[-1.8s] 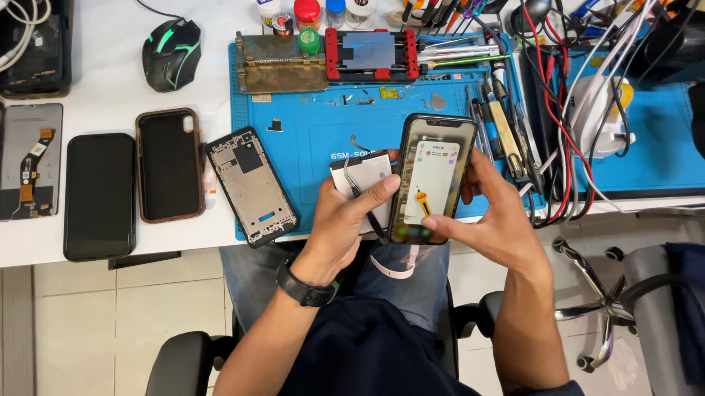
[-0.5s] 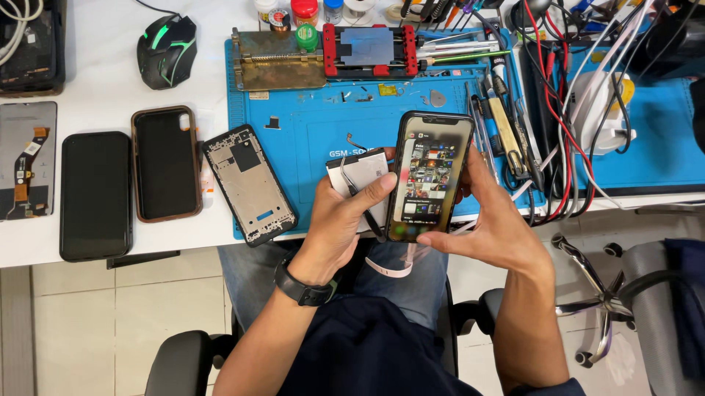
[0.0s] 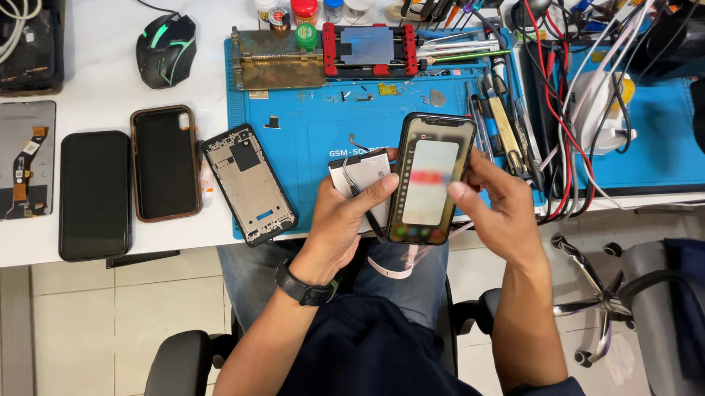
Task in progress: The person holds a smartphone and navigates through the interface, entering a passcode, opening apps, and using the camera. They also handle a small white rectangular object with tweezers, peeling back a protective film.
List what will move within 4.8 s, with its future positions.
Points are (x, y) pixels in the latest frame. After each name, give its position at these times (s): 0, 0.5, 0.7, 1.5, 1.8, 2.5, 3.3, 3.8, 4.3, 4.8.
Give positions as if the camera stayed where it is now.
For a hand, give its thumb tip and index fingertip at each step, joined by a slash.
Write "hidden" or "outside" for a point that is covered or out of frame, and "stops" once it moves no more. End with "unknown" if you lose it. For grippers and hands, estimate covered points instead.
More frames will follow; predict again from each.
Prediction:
left hand: (405, 182)/(392, 166) (404, 179)/(392, 165) (405, 177)/(392, 162) (403, 181)/(390, 163) (403, 178)/(391, 161) (405, 180)/(394, 162) (386, 188)/(401, 171) (383, 187)/(400, 168) (382, 185)/(397, 168) (386, 181)/(393, 166)
right hand: (448, 191)/(455, 144) (438, 199)/(454, 141) (425, 232)/(455, 141) (453, 188)/(455, 143) (431, 207)/(452, 136) (440, 198)/(451, 143) (471, 234)/(483, 174) (455, 201)/(454, 134) (464, 185)/(474, 128) (471, 207)/(468, 165)

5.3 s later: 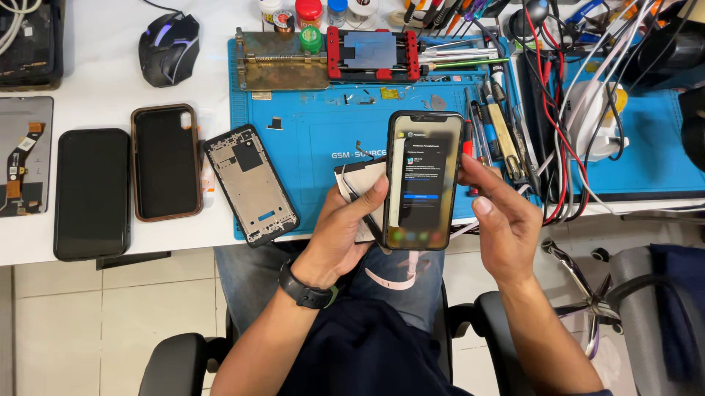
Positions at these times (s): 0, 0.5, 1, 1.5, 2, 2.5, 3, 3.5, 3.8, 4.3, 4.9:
black smartphone with lit screen: (423, 180) (422, 180) (423, 180) (417, 170) (398, 151) (406, 154) (405, 157) (402, 158) (408, 164) (411, 169) (414, 169)
white rectangular phone part with tweezers: (365, 195) (364, 194) (365, 194) (361, 186) (348, 178) (352, 181) (353, 184) (350, 186) (354, 188) stops
white charging cable: (400, 285) (400, 285) (400, 285) (400, 285) (422, 229) (425, 231) (430, 231) (410, 275) stops
left hand: (391, 184)/(395, 171) (390, 184)/(395, 170) (392, 183)/(396, 171) (390, 173)/(394, 163) (376, 162)/(375, 148) (383, 166)/(382, 154) (379, 169)/(381, 155) (374, 174)/(375, 159) (380, 178)/(380, 163) (389, 178)/(388, 158) (386, 177)/(386, 161)
right hand: (479, 206)/(470, 169) (475, 206)/(471, 169) (468, 206)/(467, 170) (456, 207)/(455, 175) (401, 239)/(412, 233) (411, 230)/(420, 241) (415, 230)/(428, 242) (415, 231)/(454, 196) (427, 222)/(469, 170) (436, 196)/(456, 148) (424, 229)/(462, 140)

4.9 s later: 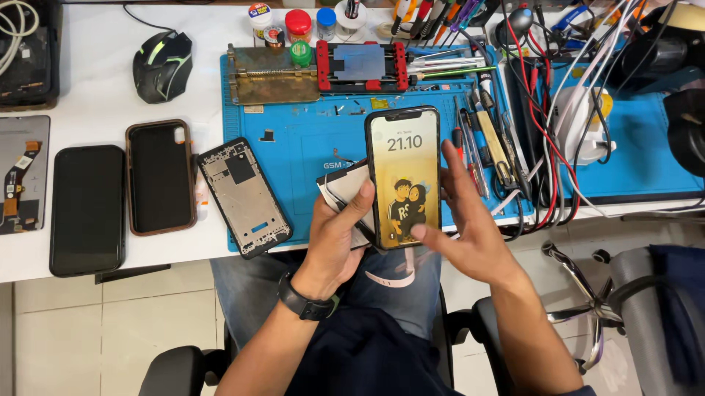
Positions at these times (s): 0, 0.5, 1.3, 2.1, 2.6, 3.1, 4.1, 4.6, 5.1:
right hand: (416, 236)/(450, 148) (448, 240)/(464, 189) (438, 227)/(456, 159) (431, 239)/(431, 187) (426, 253)/(435, 202) (430, 247)/(435, 203) (445, 209)/(454, 142) (438, 211)/(451, 149) (429, 214)/(436, 160)

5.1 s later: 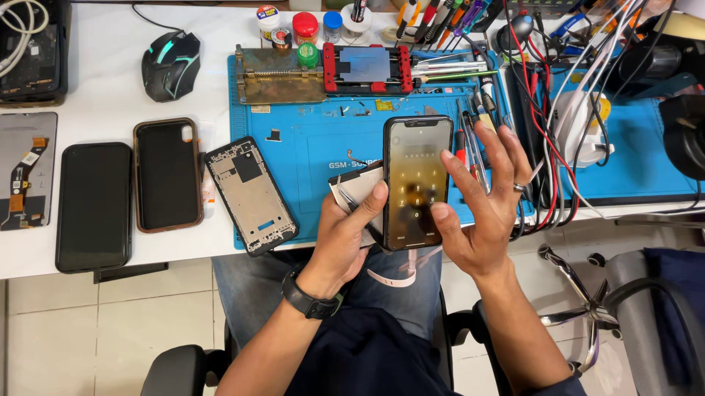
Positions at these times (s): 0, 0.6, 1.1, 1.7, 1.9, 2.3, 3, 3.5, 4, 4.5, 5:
right hand: (436, 212)/(443, 160) (442, 248)/(421, 227) (447, 237)/(428, 216) (435, 246)/(418, 226) (444, 249)/(427, 228) (449, 269)/(430, 252) (449, 269)/(428, 251) (441, 255)/(431, 215) (438, 280)/(424, 255) (450, 223)/(469, 168) (435, 240)/(428, 207)

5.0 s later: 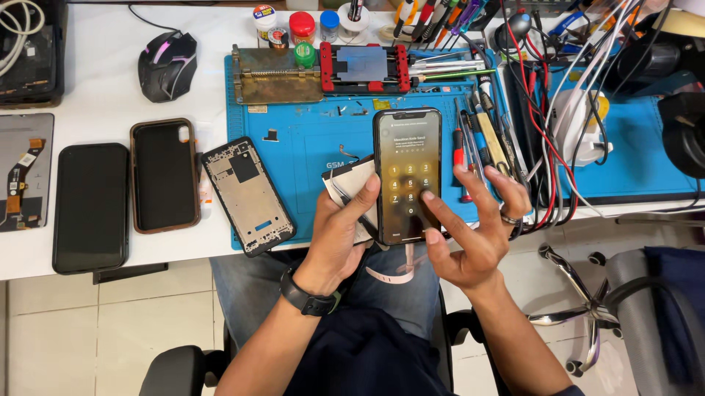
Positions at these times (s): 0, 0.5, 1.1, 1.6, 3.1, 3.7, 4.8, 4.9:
white rectangular phone part with tweezers: (351, 194) (351, 193) (352, 193) (352, 195) (340, 190) (336, 190) (336, 197) (336, 196)
left hand: (382, 182)/(381, 169) (382, 181)/(380, 168) (384, 180)/(382, 167) (385, 182)/(383, 170) (367, 182)/(380, 163) (367, 175)/(370, 161) (366, 183)/(369, 172) (367, 182)/(370, 172)
right hand: (432, 239)/(424, 206) (430, 247)/(421, 211) (428, 253)/(418, 218) (423, 256)/(414, 227) (418, 292)/(401, 256) (427, 222)/(418, 179) (429, 223)/(418, 178) (418, 246)/(406, 208)

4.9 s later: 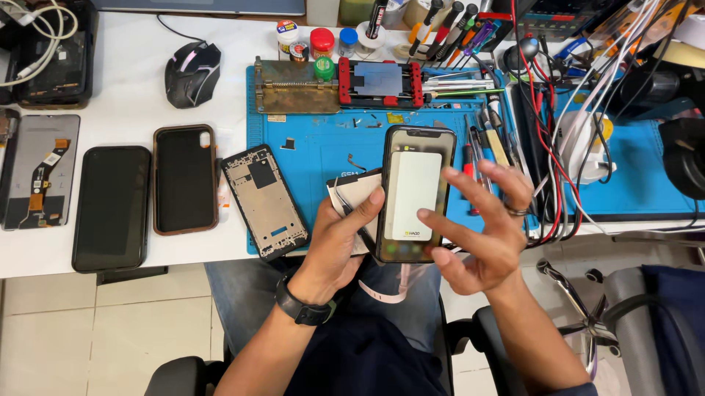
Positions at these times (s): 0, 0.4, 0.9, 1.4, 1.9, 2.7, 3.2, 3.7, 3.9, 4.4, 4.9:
right hand: (436, 256)/(422, 220) (445, 222)/(438, 177) (444, 232)/(438, 182) (438, 244)/(425, 197) (441, 249)/(432, 201) (439, 239)/(443, 185) (438, 241)/(444, 187) (443, 260)/(432, 215) (435, 240)/(428, 201) (443, 234)/(432, 195) (445, 240)/(427, 202)

